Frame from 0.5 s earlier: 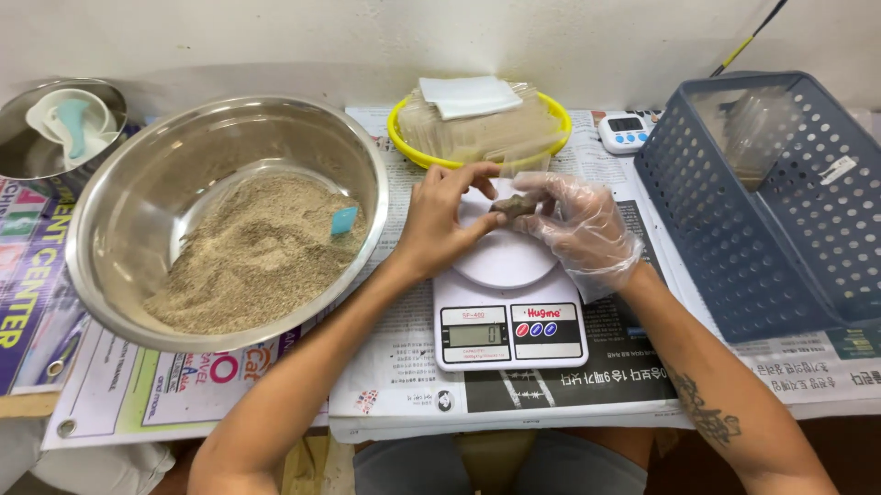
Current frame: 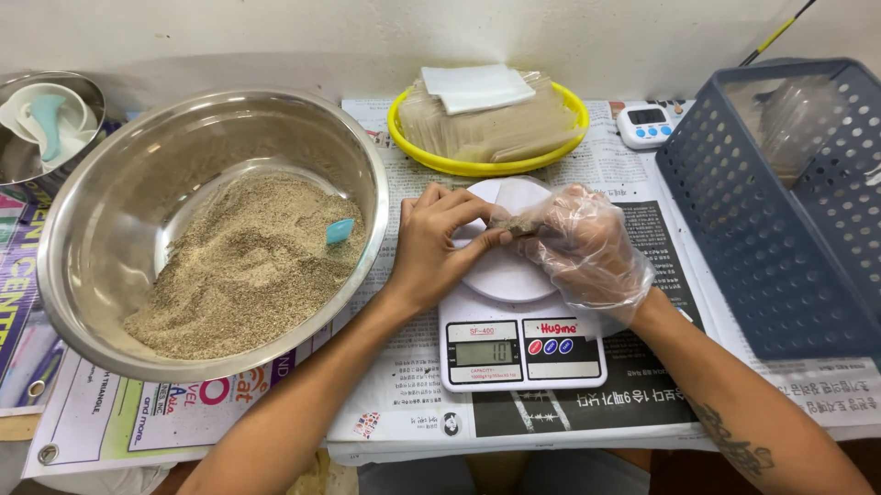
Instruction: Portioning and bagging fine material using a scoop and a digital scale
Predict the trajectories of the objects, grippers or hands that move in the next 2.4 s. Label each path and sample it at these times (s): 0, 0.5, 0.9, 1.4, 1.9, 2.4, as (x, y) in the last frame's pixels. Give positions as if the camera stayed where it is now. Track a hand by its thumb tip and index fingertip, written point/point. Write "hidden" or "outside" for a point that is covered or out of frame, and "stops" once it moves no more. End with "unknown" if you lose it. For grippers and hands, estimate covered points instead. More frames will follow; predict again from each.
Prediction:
right hand: (526, 231)/(522, 229) (520, 221)/(527, 215) (524, 222)/(527, 212) (527, 232)/(525, 218) (528, 225)/(531, 209) (532, 217)/(532, 211)

